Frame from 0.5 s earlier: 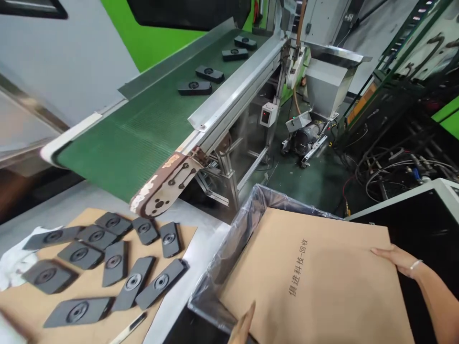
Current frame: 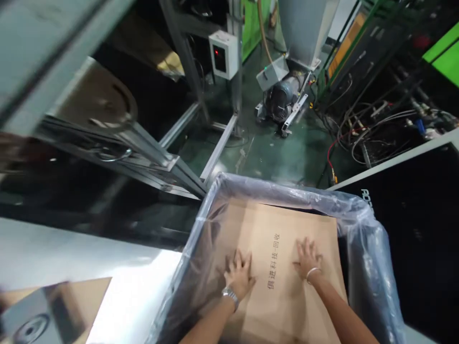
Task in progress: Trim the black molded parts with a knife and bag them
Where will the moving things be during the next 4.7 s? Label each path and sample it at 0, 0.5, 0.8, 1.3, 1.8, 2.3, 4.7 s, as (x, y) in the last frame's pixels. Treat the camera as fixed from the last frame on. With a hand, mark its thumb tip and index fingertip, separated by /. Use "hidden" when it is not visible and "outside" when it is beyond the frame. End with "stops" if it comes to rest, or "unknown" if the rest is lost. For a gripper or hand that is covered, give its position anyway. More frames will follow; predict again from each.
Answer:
brown cardboard sheet with printed text: (280, 268) (265, 262) (264, 267) (265, 259) (265, 261) (260, 260) hidden
left hand: (251, 279)/(249, 253) (248, 267)/(243, 251) (234, 313)/(241, 279) (239, 270)/(240, 259) (244, 221)/(241, 210) (232, 298)/(247, 268) outside
right hand: (297, 262)/(297, 241) (294, 250)/(295, 235) (299, 307)/(294, 269) (301, 272)/(301, 259) (295, 239)/(300, 226) (301, 318)/(297, 280) unknown

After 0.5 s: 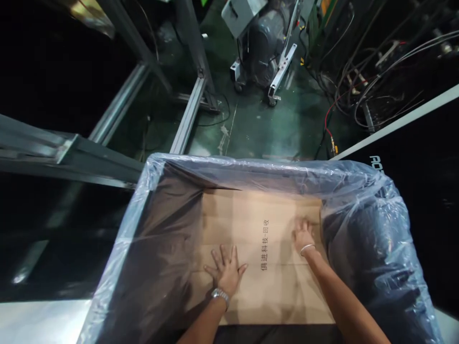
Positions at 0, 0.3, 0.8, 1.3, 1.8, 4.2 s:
left hand: (243, 263)/(235, 246) (231, 318)/(236, 277) (231, 270)/(232, 256) (231, 212)/(226, 199) (227, 302)/(242, 264) outside
right hand: (295, 235)/(295, 219) (305, 296)/(297, 256) (305, 259)/(304, 244) (296, 222)/(301, 208) (308, 304)/(301, 265) unknown

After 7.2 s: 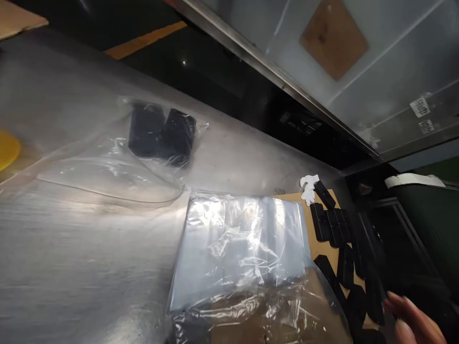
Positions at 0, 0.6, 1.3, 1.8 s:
black molded part: hidden (332, 283) (317, 238) (266, 164)
black molded part: hidden (367, 283) (364, 260) (362, 244)

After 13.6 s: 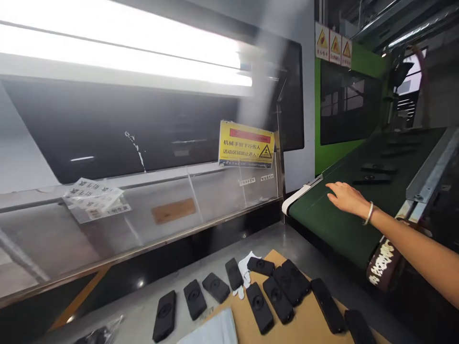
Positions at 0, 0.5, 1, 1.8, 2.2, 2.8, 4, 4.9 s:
black molded part: (359, 327) (361, 334) outside hidden hidden hidden hidden hidden
right hand: (331, 197)/(328, 191) outside outside unknown

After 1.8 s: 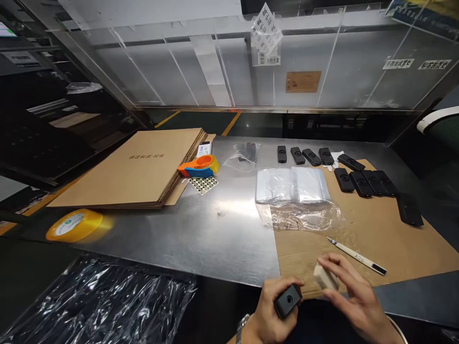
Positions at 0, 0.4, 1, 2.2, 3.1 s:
black molded part: (288, 300) (295, 300) (277, 281) (280, 278) (291, 283)
beige wedge-shaped pad: (326, 277) (297, 319) (313, 287) (312, 254) (316, 255)
left hand: (300, 309)/(307, 288) (307, 327)/(311, 315) (289, 302)/(293, 261) (258, 248)/(281, 246) (281, 296)/(291, 259)
right hand: (321, 288)/(314, 261) (303, 337)/(292, 298) (318, 299)/(308, 274) (310, 260)/(313, 244) (300, 308)/(299, 277)

